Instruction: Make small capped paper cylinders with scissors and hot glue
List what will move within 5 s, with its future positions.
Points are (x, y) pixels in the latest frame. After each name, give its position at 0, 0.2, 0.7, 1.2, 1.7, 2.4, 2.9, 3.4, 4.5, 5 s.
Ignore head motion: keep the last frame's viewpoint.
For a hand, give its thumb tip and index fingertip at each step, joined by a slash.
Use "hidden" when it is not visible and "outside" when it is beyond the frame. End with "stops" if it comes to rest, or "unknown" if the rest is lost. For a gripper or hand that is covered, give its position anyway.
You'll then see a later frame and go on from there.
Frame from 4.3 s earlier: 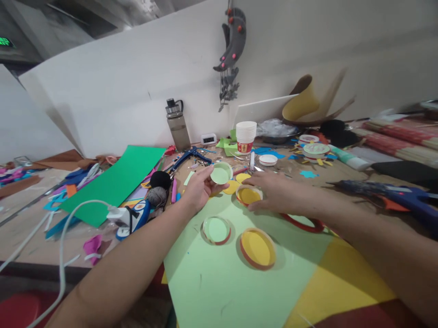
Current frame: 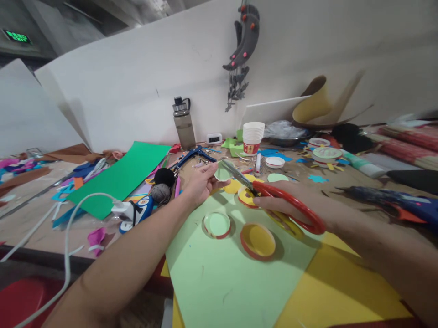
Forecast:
right hand: (247, 197)/(266, 204) (248, 199)/(267, 206) (248, 200)/(268, 206) (248, 199)/(267, 205) (248, 199)/(270, 207) (252, 204)/(267, 207) (251, 201)/(265, 208) (249, 203)/(267, 209) (252, 201)/(268, 210) (259, 204)/(272, 209)

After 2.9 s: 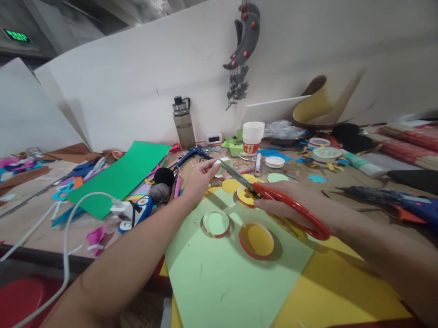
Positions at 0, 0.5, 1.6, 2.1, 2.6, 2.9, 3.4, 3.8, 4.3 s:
right hand: (250, 201)/(264, 207) (249, 202)/(266, 208) (252, 200)/(268, 210) (258, 204)/(271, 209) (258, 204)/(269, 209) (260, 207)/(266, 211) stops

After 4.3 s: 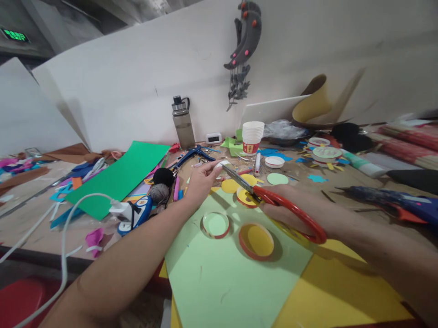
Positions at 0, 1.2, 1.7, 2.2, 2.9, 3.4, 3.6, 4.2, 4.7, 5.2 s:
left hand: (226, 166)/(226, 161) (226, 166)/(226, 161) (223, 165)/(225, 160) (222, 163)/(223, 158) (218, 162)/(219, 154) (220, 163)/(221, 156) stops
right hand: (263, 207)/(270, 211) (262, 205)/(267, 211) (259, 204)/(259, 211) (259, 211)/(264, 217) (258, 203)/(276, 217) (257, 202)/(276, 220) (256, 202)/(277, 221) (257, 204)/(280, 223) (258, 203)/(279, 222) (257, 202)/(278, 215)

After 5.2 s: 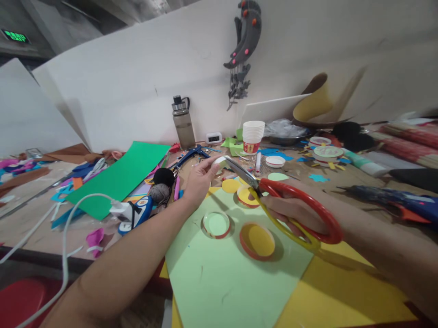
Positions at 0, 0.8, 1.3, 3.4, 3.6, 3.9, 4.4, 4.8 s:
small pale green paper cap with white rim: (220, 163) (216, 163) (224, 165) (221, 169) (221, 168) (214, 167) stops
scissors with red and yellow handles: (273, 196) (275, 180) (272, 182) (270, 184) (268, 181) (265, 175) stops
left hand: (221, 164)/(224, 156) (210, 157)/(212, 156) (218, 160)/(220, 157) (216, 156)/(219, 160) (218, 158)/(218, 159) (212, 158)/(212, 158) (207, 156)/(207, 155) (209, 157)/(209, 156)
right hand: (258, 202)/(280, 215) (261, 179)/(263, 181) (269, 181)/(270, 175) (284, 196)/(274, 177) unknown

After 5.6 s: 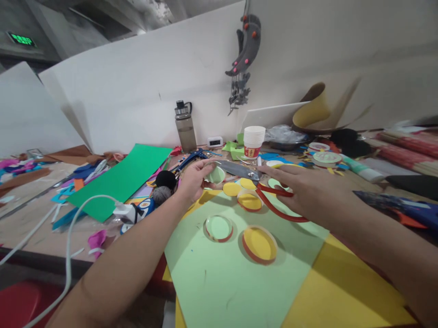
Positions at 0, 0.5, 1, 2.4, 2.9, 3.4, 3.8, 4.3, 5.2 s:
scissors with red and yellow handles: (264, 181) (265, 181) (266, 182) (288, 188) stops
blue hot glue gun: (409, 208) (409, 208) (409, 208) hidden hidden (356, 153) (272, 161) (268, 163) (267, 165)
left hand: (217, 163)/(218, 160) (217, 164)/(217, 162) (217, 165)/(218, 163) (226, 167)/(222, 165) (225, 167)/(221, 164) (227, 169)/(221, 168) (224, 168)/(221, 168) (226, 170)/(224, 170) (228, 170)/(226, 170)
right hand: (279, 189)/(259, 168) (281, 188)/(262, 167) (282, 187)/(264, 166) (351, 172)/(342, 173) unknown

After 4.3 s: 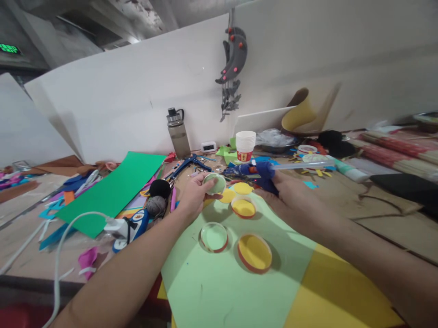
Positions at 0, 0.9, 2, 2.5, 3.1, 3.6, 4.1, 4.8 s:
small pale green paper cap with white rim: (214, 184) (216, 184) (211, 180) (210, 181) (217, 186) (226, 190) stops
blue hot glue gun: (259, 171) (258, 173) (259, 174) (348, 167) (364, 201) stops
left hand: (219, 179)/(217, 178) (221, 179)/(219, 178) (215, 175)/(213, 174) (215, 174)/(212, 174) (223, 179)/(218, 177) (236, 187)/(230, 185) stops
right hand: (257, 184)/(253, 178) (258, 186)/(257, 183) (262, 186)/(264, 188) (339, 172)/(348, 186) (265, 185)/(266, 182) (239, 186)/(239, 188) (242, 185)/(240, 189) (240, 185)/(239, 194)

